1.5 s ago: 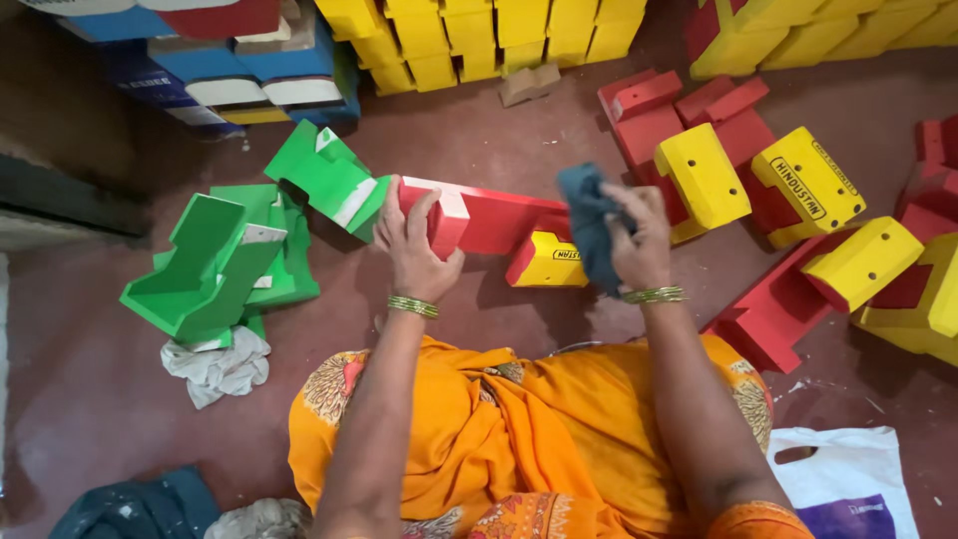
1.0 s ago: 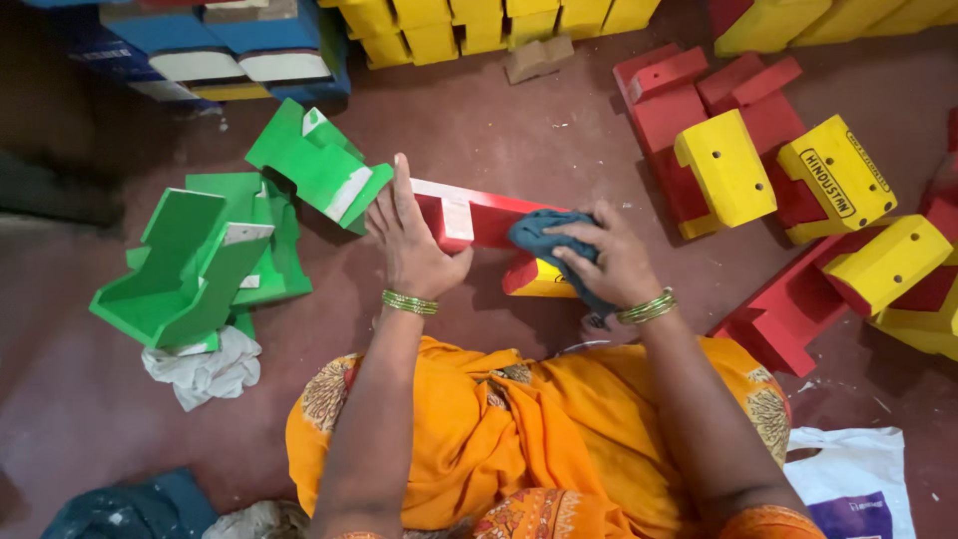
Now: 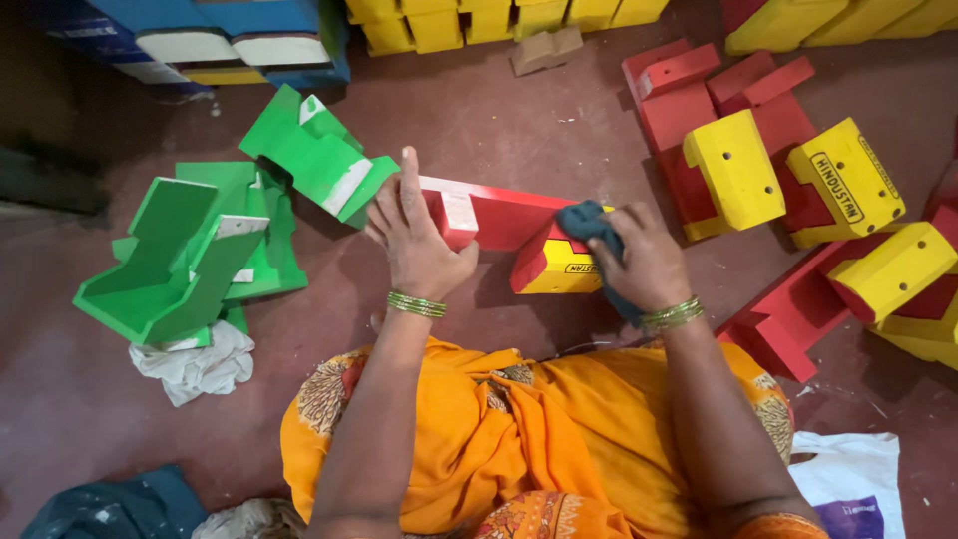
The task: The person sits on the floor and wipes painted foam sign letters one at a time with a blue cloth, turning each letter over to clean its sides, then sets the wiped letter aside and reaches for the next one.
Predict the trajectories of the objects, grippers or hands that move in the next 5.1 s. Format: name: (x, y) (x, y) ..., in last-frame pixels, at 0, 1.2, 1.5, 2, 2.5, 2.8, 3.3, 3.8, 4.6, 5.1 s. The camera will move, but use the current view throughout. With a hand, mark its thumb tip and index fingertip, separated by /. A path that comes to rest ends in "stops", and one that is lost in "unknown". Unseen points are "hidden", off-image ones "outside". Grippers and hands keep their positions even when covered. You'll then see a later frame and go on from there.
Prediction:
red and yellow wooden toy truck body: (509, 228) (536, 260) (546, 250) (544, 252) (549, 271) (546, 277) (547, 272) (540, 275) (544, 265) (544, 260)
small dark blue wiping cloth: (596, 237) (608, 250) (589, 227) (591, 218) (581, 262) (583, 275) (669, 269) (642, 259) (722, 260) (710, 244)
left hand: (469, 232)/(404, 154) (591, 244)/(570, 120) (593, 175)/(560, 62) (594, 172)/(556, 61) (609, 190)/(580, 80) (608, 190)/(577, 78) (609, 189)/(582, 81) (608, 195)/(582, 83) (606, 184)/(579, 75) (605, 174)/(569, 64)
right hand: (591, 244)/(601, 218) (603, 251)/(593, 222) (589, 241)/(557, 214) (587, 232)/(572, 218) (569, 223)/(561, 209) (569, 270)/(556, 234) (586, 231)/(577, 219) (549, 243)/(541, 224) (631, 223)/(617, 215) (624, 221)/(622, 210)

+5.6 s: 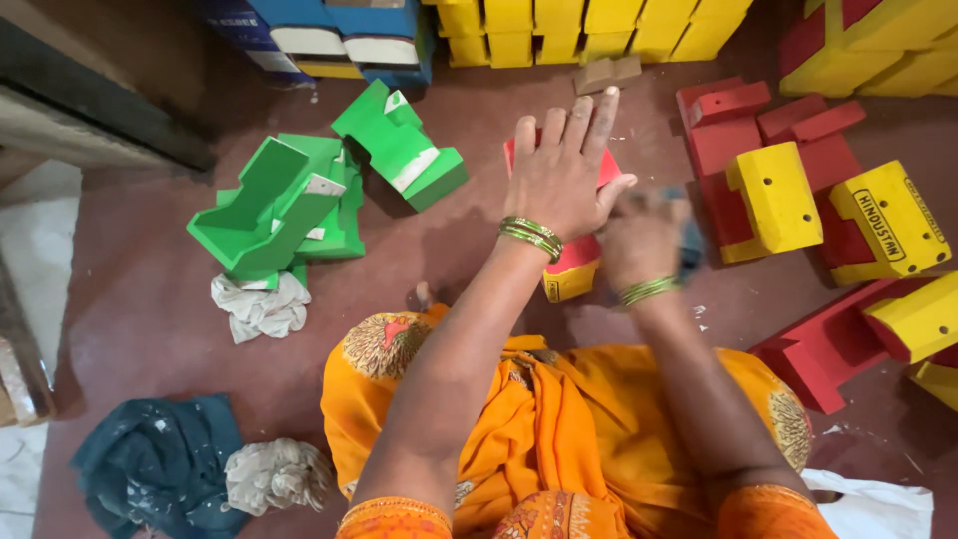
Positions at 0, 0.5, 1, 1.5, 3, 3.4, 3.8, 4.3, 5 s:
red and yellow wooden toy truck body: (572, 246) (569, 234) (572, 252) (575, 257) (569, 239) (556, 225) (551, 223) stops
small dark blue wiping cloth: (681, 240) (639, 241) (712, 258) (632, 294) (656, 280) (592, 313) (587, 312) (608, 302) (595, 298)
right hand: (612, 235)/(615, 216) (563, 250)/(561, 239) (640, 234)/(643, 225) (656, 229)/(644, 219) (563, 257)/(567, 223) (568, 233)/(605, 181) (574, 271)/(555, 242) (551, 241)/(539, 205) (546, 217)/(547, 198)

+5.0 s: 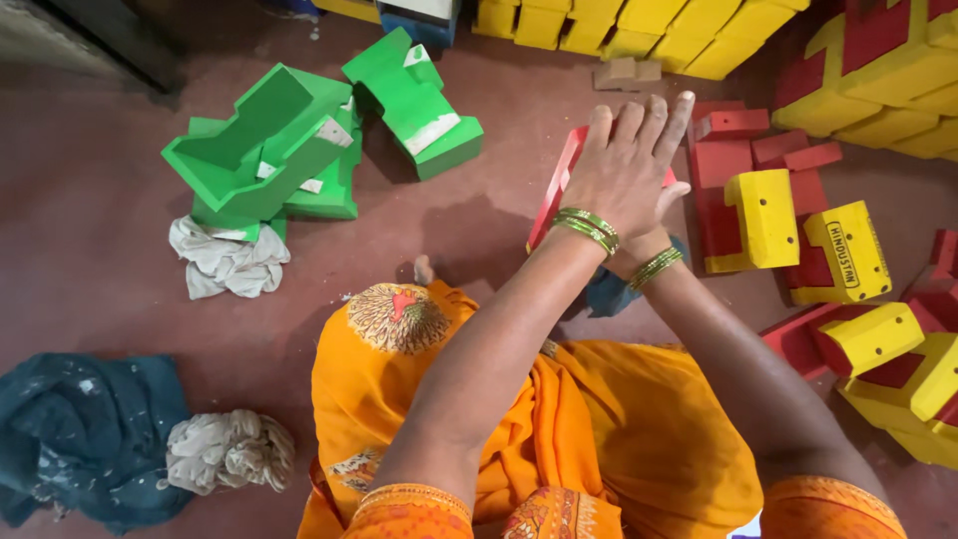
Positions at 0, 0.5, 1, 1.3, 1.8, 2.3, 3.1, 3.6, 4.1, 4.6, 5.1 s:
red and yellow wooden toy truck body: (591, 207) (608, 240) (602, 219) (582, 198) (565, 174) (569, 173) (593, 202) (567, 182) (541, 214) (536, 232) (539, 203)
small dark blue wiping cloth: (614, 290) (677, 262) (666, 253) (661, 257) (642, 230) (642, 230) (607, 216) (571, 205) (581, 224) (627, 243) (607, 255)
left hand: (684, 188)/(681, 89) (683, 188)/(683, 88) (615, 186)/(611, 85) (575, 177)/(556, 81) (561, 150)/(528, 55) (562, 151)/(532, 56) (609, 240)/(636, 135) (561, 192)/(551, 80) (529, 204)/(518, 109) (536, 192)/(527, 133) (554, 170)/(544, 117)
right hand: (578, 204)/(578, 185) (618, 238)/(618, 224) (609, 245)/(607, 226) (603, 251)/(599, 230) (595, 239)/(589, 224) (596, 238)/(582, 221) (604, 220)/(610, 206) (594, 251)/(582, 236) (641, 244)/(639, 240) (644, 235)/(652, 221) (631, 236)/(647, 214)

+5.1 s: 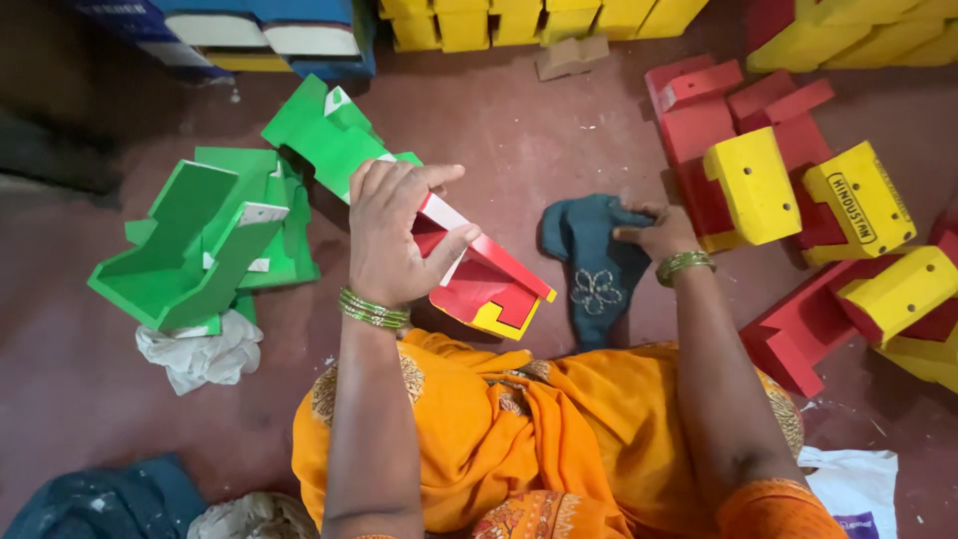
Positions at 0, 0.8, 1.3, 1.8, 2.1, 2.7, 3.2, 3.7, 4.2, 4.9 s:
red and yellow wooden toy truck body: (473, 269) (475, 263) (475, 264) (477, 263) (470, 273) (477, 280) (497, 305) (501, 330) (435, 326) (406, 325)
small dark blue wiping cloth: (596, 255) (595, 211) (632, 163) (589, 231) (589, 213) (532, 267) (539, 217) (542, 300) (514, 308) (511, 300)
left hand: (482, 229)/(456, 174) (489, 231)/(463, 177) (488, 229)/(464, 180) (488, 228)/(463, 176) (479, 246)/(462, 198) (505, 248)/(517, 231) (550, 282)/(573, 250) (534, 378)/(588, 315) (388, 370)/(322, 283) (323, 343)/(248, 272)
right hand: (616, 231)/(631, 202) (629, 207)/(657, 181) (643, 198)/(666, 172) (587, 247)/(600, 233) (594, 239)/(611, 190) (531, 273)/(524, 262) (550, 244)/(535, 236) (531, 315)/(531, 291) (510, 306)/(515, 293) (508, 303)/(518, 283)

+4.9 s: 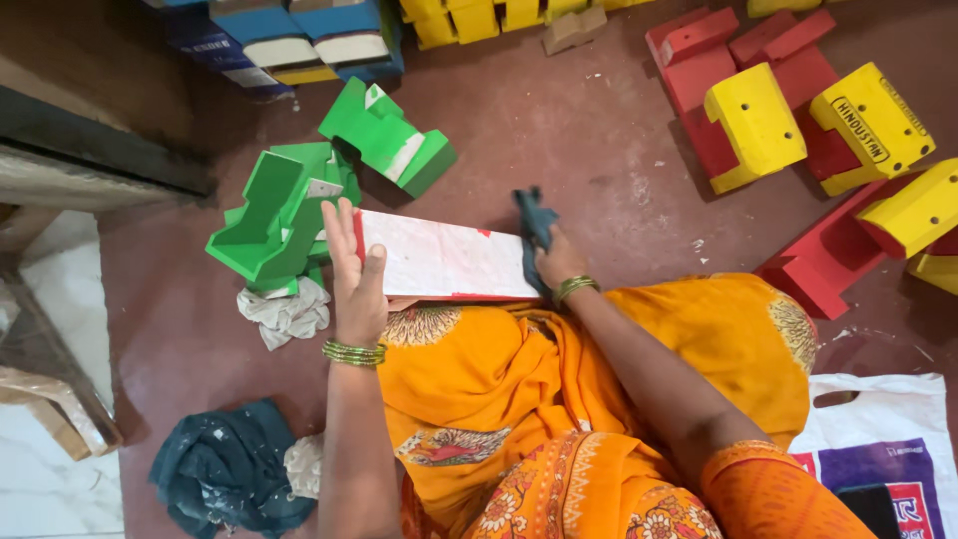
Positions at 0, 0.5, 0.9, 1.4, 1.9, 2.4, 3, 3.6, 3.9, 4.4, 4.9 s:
red and yellow wooden toy truck body: (446, 259) (484, 242) (529, 213) (521, 218) (521, 221) (571, 209) (584, 203) (582, 194) (582, 194) (588, 196) (591, 196)
small dark blue wiping cloth: (534, 240) (585, 230) (698, 154) (610, 218) (618, 195) (612, 178) (758, 166) (581, 233) (584, 229) (654, 169) (543, 228)
left hand: (380, 246)/(326, 202) (425, 261)/(392, 192) (449, 251)/(439, 238) (436, 242)/(433, 230) (435, 245)/(432, 232) (509, 256)/(502, 235) (511, 255)/(506, 237) (586, 249)/(568, 205) (578, 225)/(573, 207) (511, 224)/(504, 220) (525, 205)/(502, 211)
right hand: (532, 241)/(540, 225) (584, 212)/(569, 208) (695, 146)/(712, 124) (610, 206)/(622, 179) (610, 197)/(617, 166) (616, 198)/(627, 171) (752, 152)/(776, 134) (585, 223)/(577, 209) (591, 221)/(575, 205) (655, 182)/(670, 152) (551, 248)/(556, 226)

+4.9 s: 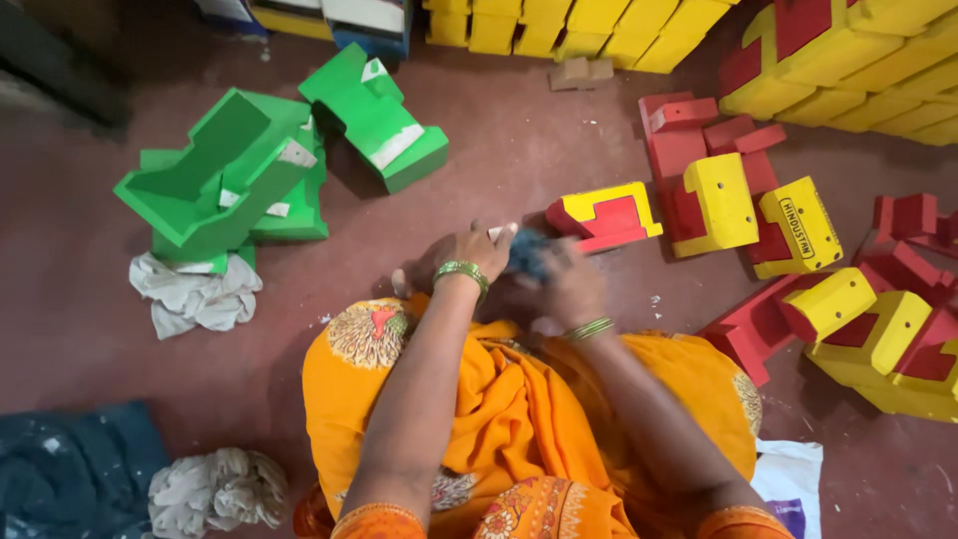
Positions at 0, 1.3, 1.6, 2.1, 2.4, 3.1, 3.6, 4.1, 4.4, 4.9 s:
red and yellow wooden toy truck body: (572, 234) (574, 239) (571, 233) (570, 242) (548, 257) stops
small dark blue wiping cloth: (527, 255) (500, 283) (691, 246) (660, 246) (657, 277) (583, 212) (556, 212) (600, 210) (614, 202) (573, 211)
left hand: (512, 227)/(480, 228) (507, 223)/(476, 224) (517, 235)/(479, 206) (517, 260)/(537, 242) (534, 290)/(539, 245) (559, 279)/(536, 264) (544, 276)/(537, 259) (557, 277)/(537, 262) (556, 277)/(536, 266) (550, 275)/(538, 254)
right hand: (531, 277)/(541, 256) (500, 298)/(504, 274) (697, 245)/(710, 230) (658, 231)/(655, 215) (657, 262)/(658, 242) (599, 242)/(610, 198) (564, 237)/(580, 193) (613, 246)/(624, 203) (604, 216)/(630, 189) (565, 228)/(584, 193)

